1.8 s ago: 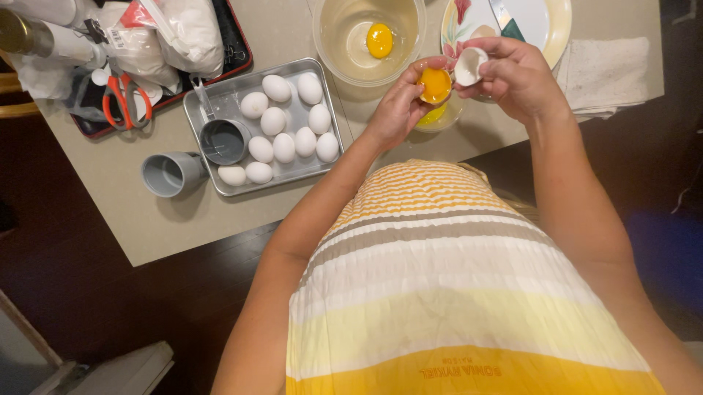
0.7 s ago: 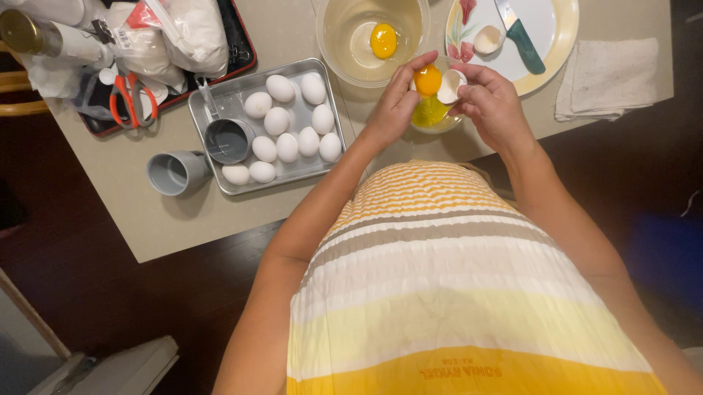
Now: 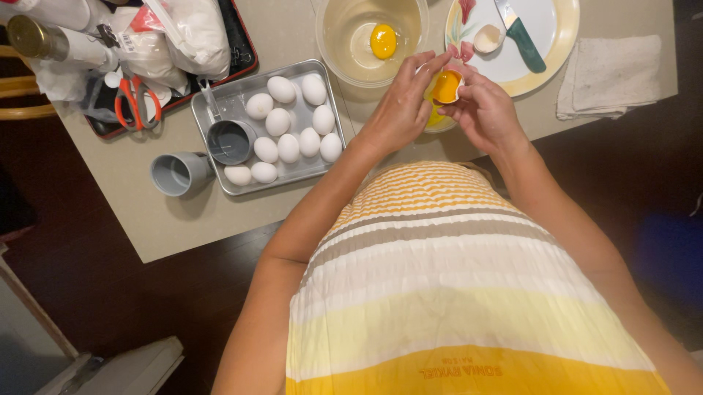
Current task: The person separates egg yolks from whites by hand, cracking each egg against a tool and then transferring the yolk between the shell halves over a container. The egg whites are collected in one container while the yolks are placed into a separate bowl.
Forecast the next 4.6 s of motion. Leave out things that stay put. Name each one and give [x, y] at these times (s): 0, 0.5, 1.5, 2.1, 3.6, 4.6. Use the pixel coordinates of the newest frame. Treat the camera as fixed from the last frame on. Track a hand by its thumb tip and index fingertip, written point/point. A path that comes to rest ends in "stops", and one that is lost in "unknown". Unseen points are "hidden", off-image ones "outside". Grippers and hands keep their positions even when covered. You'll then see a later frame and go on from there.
white eggshell half: hidden hidden [424, 98] hidden [416, 81] [418, 83]
white eggshell half: [446, 88] [462, 84] [466, 80] [470, 82] [449, 79] [465, 83]
left hand: [421, 100]/[447, 52] [414, 96]/[434, 47] [426, 111]/[436, 72] [413, 110]/[417, 86] [414, 100]/[420, 58] [413, 98]/[430, 49]
right hand: [464, 89]/[445, 65] [480, 84]/[458, 64] [483, 80]/[461, 61] [489, 82]/[466, 64] [462, 78]/[449, 58] [480, 82]/[457, 67]

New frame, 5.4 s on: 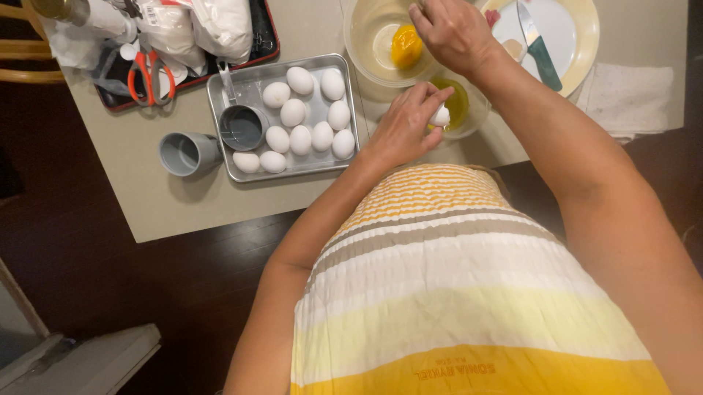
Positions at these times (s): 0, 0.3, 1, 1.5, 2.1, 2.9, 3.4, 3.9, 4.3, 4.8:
green-handled knife: [537, 47] [537, 47] [530, 49] [526, 49] [546, 49] [498, 86] [565, 50] [534, 48] stops
white eggshell half: [439, 115] [425, 92] [510, 52] [502, 76] stops
white eggshell half: [450, 34] [437, 9] [512, 49] [502, 76] stops
white egg: [300, 80] [300, 80] [300, 80] [294, 75] [331, 63] [453, 76] [453, 82] [455, 87] [456, 95] [452, 94]
left hand: [437, 131]/[449, 90] [430, 111]/[429, 69] [435, 93]/[433, 52] [300, 79]/[303, 73] [320, 74]/[310, 53] [439, 97]/[431, 72] [436, 97]/[434, 71] [436, 93]/[436, 74] [442, 102]/[444, 84] [439, 100]/[447, 84]
right hand: [428, 21]/[420, 6] [445, 1]/outside [509, 53]/[506, 46] [546, 80]/[552, 67] [544, 83]/[532, 87] [493, 129]/[514, 103] [560, 77]/[576, 66] [451, 107]/[460, 69] [450, 107]/[450, 79] [443, 103]/[450, 82]

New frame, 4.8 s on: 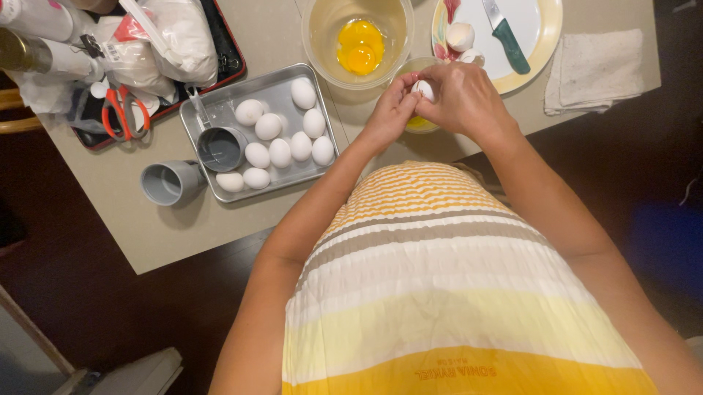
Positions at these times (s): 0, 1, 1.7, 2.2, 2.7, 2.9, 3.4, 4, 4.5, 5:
left hand: [417, 93]/[423, 76] [408, 89]/[426, 71] [401, 83]/[422, 66] [399, 85]/[416, 63] [402, 85]/[417, 58] [404, 85]/[422, 55] [405, 80]/[419, 53] [399, 73]/[413, 48] [407, 73]/[419, 45] [407, 73]/[412, 43]
right hand: [417, 98]/[422, 76] [454, 78]/[439, 60] [493, 62]/[467, 64] [457, 81]/[440, 82] [451, 83]/[432, 75] [451, 84]/[430, 71] [453, 87]/[429, 72] [460, 83]/[433, 71] [456, 83]/[431, 65] [458, 84]/[436, 71]

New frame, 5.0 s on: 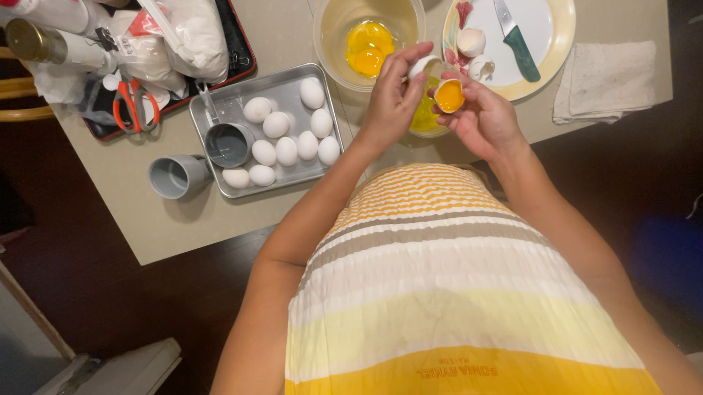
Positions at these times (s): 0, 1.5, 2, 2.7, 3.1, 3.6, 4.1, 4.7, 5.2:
green-handled knife: [515, 38] [515, 38] [515, 38] [515, 38] [515, 38] [515, 38] [519, 30] [469, 81] [451, 91]
white egg: [438, 84] [407, 94] [398, 93] [425, 85] [510, 19] [499, 38] stops
white egg: [258, 110] [258, 110] [258, 110] [258, 110] [258, 110] [251, 102] [324, 70] [422, 81] [422, 88]
left hand: [417, 74]/[424, 44] [413, 89]/[412, 72] [411, 88]/[410, 71] [410, 79]/[421, 69] [424, 101]/[427, 81] [275, 96]/[251, 84] [322, 68]/[317, 54] [418, 93]/[423, 68] [424, 100]/[416, 67]
right hand: [468, 87]/[445, 74] [432, 0]/outside [396, 9]/outside [432, 76]/[425, 63] [530, 12]/[530, 4] [520, 58]/[538, 34] [542, 59]/[533, 51] [476, 115]/[480, 89] [464, 116]/[467, 88]

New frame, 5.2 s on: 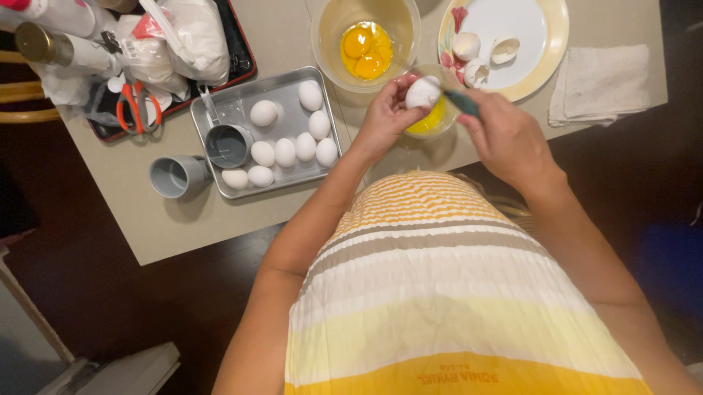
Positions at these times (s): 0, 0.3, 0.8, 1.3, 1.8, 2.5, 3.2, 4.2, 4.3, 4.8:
green-handled knife: [453, 97] [533, 43] [504, 44] stops
white egg: [423, 94] [425, 93] [428, 98] [431, 95] [438, 90] [434, 94] [441, 88] [462, 87] [463, 86] [492, 81]
left hand: [424, 105]/[416, 74] [419, 99]/[422, 75] [423, 97]/[423, 79] [431, 98]/[430, 80] [423, 95]/[438, 77] [419, 92]/[440, 74] [418, 89]/[438, 64] [419, 94]/[432, 62] stops
right hand: [464, 121]/[467, 94] [530, 65]/[544, 43] [442, 111]/[435, 74] [431, 102]/[429, 79] [441, 91]/[445, 70] [483, 73]/[469, 52] [458, 91]/[451, 67] [480, 90]/[462, 70] [483, 90]/[464, 70] [522, 80]/[497, 55]

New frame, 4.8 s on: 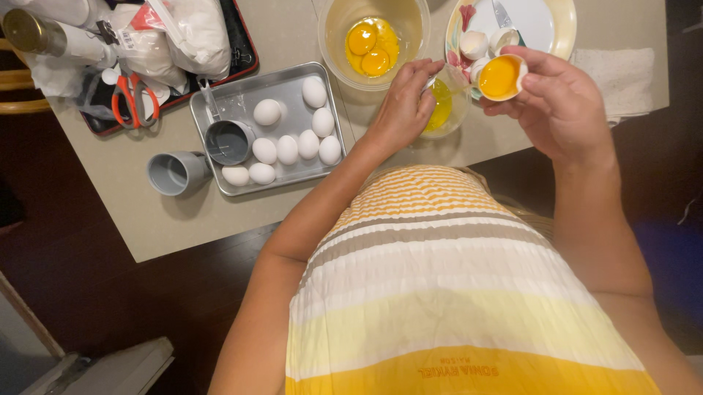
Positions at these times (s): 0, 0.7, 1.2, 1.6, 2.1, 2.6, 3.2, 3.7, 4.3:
green-handled knife: [503, 19] [503, 19] [503, 19] [503, 19] [503, 19] [503, 19] [505, 35] [471, 39] [483, 96]
white egg: [501, 78] [462, 79] [402, 15] [429, 99] [443, 92] [508, 64] [504, 75] stops
white egg: [314, 92] [314, 92] [314, 92] [314, 92] [314, 92] [314, 92] [313, 83] [399, 69] [427, 81]
left hand: [427, 92]/[438, 62] [412, 90]/[423, 66] [436, 126]/[454, 95] [435, 110]/[442, 79] [434, 96]/[432, 68] [410, 104]/[415, 87] [319, 92]/[303, 72] [387, 77]/[390, 55] [427, 96]/[420, 65]
right hand: [530, 78]/[506, 52] [484, 71]/[455, 62] [421, 3]/outside outside [451, 93]/[434, 75] [513, 67]/[522, 42] [524, 65]/[537, 42] [504, 87]/[504, 72] [472, 122]/[477, 98]

